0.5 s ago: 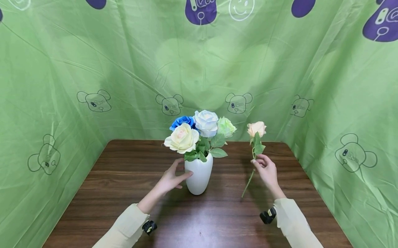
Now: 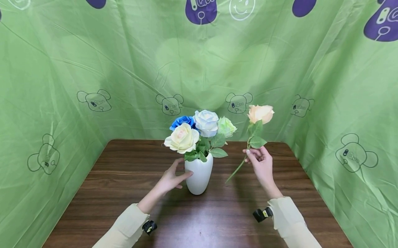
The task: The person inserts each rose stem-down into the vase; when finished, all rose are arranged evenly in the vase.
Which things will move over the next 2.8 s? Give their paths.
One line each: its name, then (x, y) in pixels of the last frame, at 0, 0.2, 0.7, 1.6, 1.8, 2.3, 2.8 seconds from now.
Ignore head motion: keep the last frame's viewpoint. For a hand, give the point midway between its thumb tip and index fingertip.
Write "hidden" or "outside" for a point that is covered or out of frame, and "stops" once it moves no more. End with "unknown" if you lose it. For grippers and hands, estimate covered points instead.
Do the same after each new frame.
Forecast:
peach rose with green stem: (260, 118) (266, 110) (297, 98) (222, 109) (222, 110) (215, 122) (222, 128)
right hand: (250, 151) (249, 144) (255, 127) (212, 141) (211, 141) (206, 148) (210, 145)

